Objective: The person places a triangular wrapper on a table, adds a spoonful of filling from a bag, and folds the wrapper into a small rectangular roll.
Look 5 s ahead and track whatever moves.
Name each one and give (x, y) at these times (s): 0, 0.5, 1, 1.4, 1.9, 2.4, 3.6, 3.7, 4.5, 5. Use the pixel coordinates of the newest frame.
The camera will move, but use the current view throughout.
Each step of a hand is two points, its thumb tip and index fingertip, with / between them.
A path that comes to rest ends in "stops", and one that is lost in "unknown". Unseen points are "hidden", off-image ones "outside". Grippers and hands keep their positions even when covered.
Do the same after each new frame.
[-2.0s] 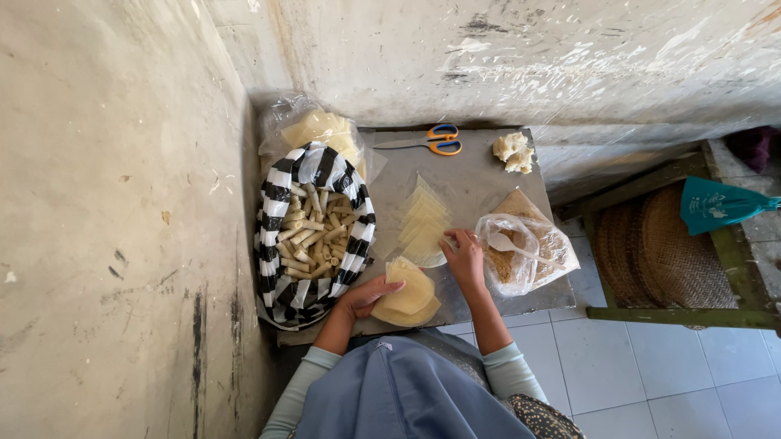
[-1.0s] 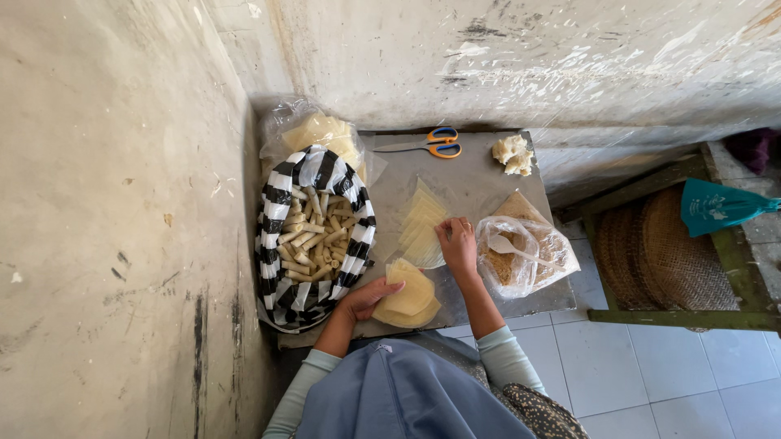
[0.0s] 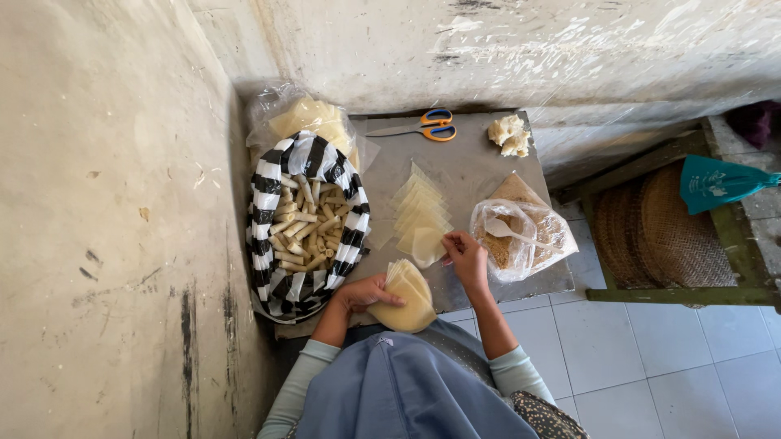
stack of pale yellow wrappers: (405, 300) (403, 301) (401, 307) (401, 306) (402, 303) (408, 284) (410, 252) (409, 250) (371, 282) (374, 281)
thin triangular wrapper: (381, 232) (381, 232) (374, 238) (414, 248) (419, 247) (423, 240) hidden hidden hidden hidden
thin triangular wrapper: hidden hidden hidden hidden hidden hidden (418, 264) (417, 266) (428, 248) (428, 247)
left hand: (402, 303)/(415, 287) (403, 300)/(419, 286) (401, 306)/(413, 298) (402, 305)/(420, 292) (404, 301)/(421, 287) (388, 258)/(413, 258) (396, 242)/(406, 226) (394, 243)/(404, 231) (357, 269)/(365, 261) (361, 268)/(369, 260)
right hand: (443, 241)/(444, 238) (446, 242)/(451, 237) (373, 240)/(373, 228) (414, 243)/(412, 234) (425, 250)/(433, 234) (428, 263)/(433, 251) (428, 276)/(428, 266) (439, 264)/(435, 259) (442, 258)/(426, 243) (430, 265)/(421, 247)

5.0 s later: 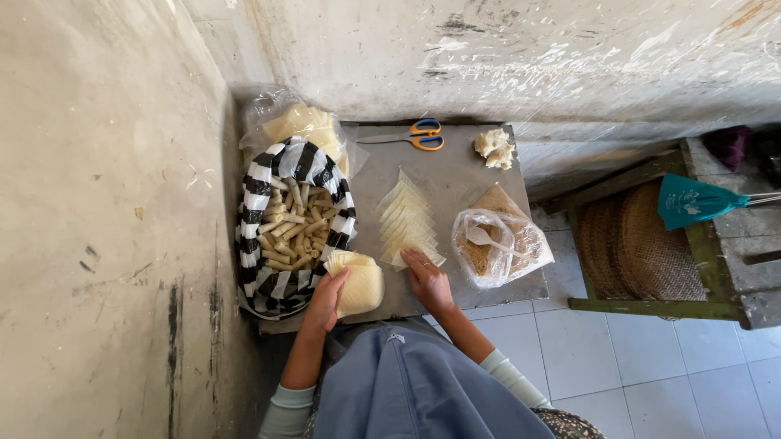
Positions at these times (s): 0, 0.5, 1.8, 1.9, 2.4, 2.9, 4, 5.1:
stack of pale yellow wrappers: (358, 283) (372, 279) (353, 264) (356, 265) (377, 270) (376, 270) (377, 273) (347, 278)
thin triangular wrapper: hidden (378, 280) (410, 268) (410, 268) hidden hidden hidden hidden
thin triangular wrapper: hidden hidden hidden hidden (382, 273) (382, 273) (382, 279) (409, 273)
left hand: (345, 269)/(354, 262) (361, 266)/(370, 248) (342, 254)/(342, 234) (347, 254)/(349, 235) (360, 252)/(376, 239) (364, 254)/(373, 238) (361, 255)/(373, 239) (337, 268)/(333, 246)
right hand: (412, 269)/(403, 252) (393, 278)/(395, 265) (422, 262)/(430, 245) (423, 260)/(431, 243) (399, 266)/(403, 257) (399, 266)/(404, 258) (400, 269)/(402, 264) (426, 266)/(432, 249)

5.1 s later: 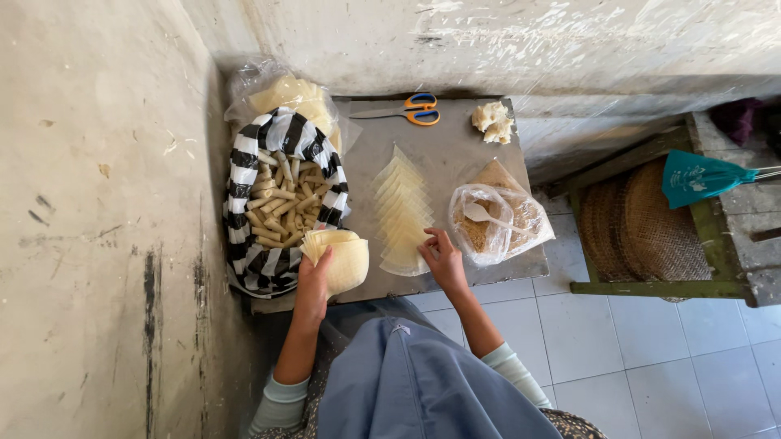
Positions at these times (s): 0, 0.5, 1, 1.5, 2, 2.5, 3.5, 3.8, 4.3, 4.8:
stack of pale yellow wrappers: (340, 260) (361, 259) (368, 259) (355, 258) (342, 256) (351, 260) (364, 263) (369, 263) (348, 266) (366, 249)
thin triangular wrapper: hidden hidden (374, 264) (374, 266) (404, 273) (409, 269) hidden hidden hidden hidden
thin triangular wrapper: hidden hidden hidden hidden hidden hidden (378, 271) (388, 271) (411, 275) (405, 275)
left hand: (330, 250)/(326, 228) (345, 248)/(349, 228) (345, 242)/(363, 226) (359, 253)/(350, 225) (346, 256)/(332, 225) (353, 257)/(342, 230) (365, 254)/(361, 232) (373, 260)/(364, 232) (350, 257)/(335, 229) (366, 240)/(358, 232)
right hand: (421, 248)/(428, 232) (400, 252)/(406, 235) (382, 264)/(386, 254) (387, 258)/(392, 244) (415, 262)/(420, 243) (422, 258)/(431, 240) (399, 263)/(401, 256) (407, 263)/(412, 256) (424, 268)/(427, 253) (420, 269)/(426, 254)

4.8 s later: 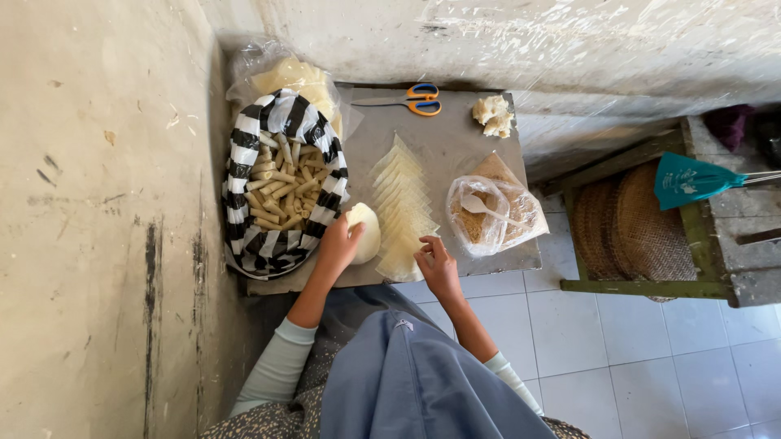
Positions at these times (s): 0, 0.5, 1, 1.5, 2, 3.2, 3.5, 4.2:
stack of pale yellow wrappers: (364, 233) (357, 248) (338, 246) stops
left hand: (364, 225)/(356, 218) (348, 237)/(339, 224) (344, 246)/(324, 222) (345, 243)/(340, 230) (345, 254)/(346, 244) (347, 246)/(338, 237) (352, 246)/(342, 238) (353, 248)/(347, 239)
right hand: (417, 255)/(422, 240) (416, 257)/(423, 237) (412, 258)/(423, 235) (431, 242)/(436, 228) (529, 138)/(510, 107) (516, 125)/(495, 95) (510, 121)/(492, 93) (505, 145)/(494, 125)

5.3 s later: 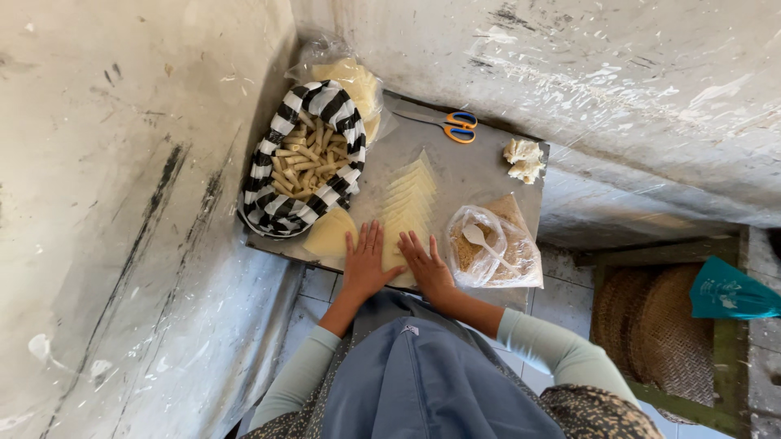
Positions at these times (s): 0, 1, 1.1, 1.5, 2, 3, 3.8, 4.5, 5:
left hand: (404, 268)/(377, 225) (406, 268)/(377, 224) (407, 268)/(377, 224) (407, 267)/(378, 224) (405, 267)/(376, 223) (403, 265)/(376, 222) (395, 232)/(391, 205) stops
right hand: (415, 277)/(401, 244) (426, 265)/(404, 246) (427, 263)/(405, 245) (434, 256)/(398, 246) (428, 243)/(392, 232) (432, 216)/(404, 198) (433, 217)/(407, 194) (533, 186)/(523, 149) (548, 179)/(537, 146)

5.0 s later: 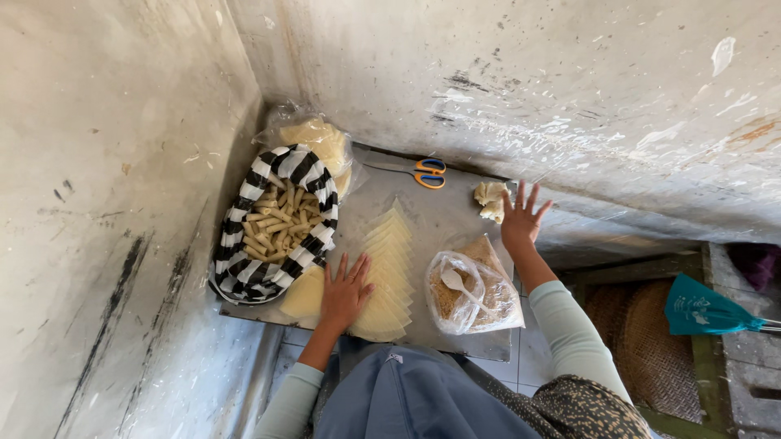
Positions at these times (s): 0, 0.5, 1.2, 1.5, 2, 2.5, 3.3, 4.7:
left hand: (373, 286)/(367, 258) (373, 285)/(366, 258) (373, 287)/(366, 259) (372, 288)/(366, 261) (379, 276)/(370, 248) (378, 259)/(374, 234) stops
right hand: (520, 220)/(507, 189) (421, 265)/(386, 253) (419, 260)/(383, 248) (415, 262)/(378, 254) (420, 237)/(383, 230) (423, 227)/(391, 215) (508, 213)/(496, 185) (420, 249)/(387, 241)

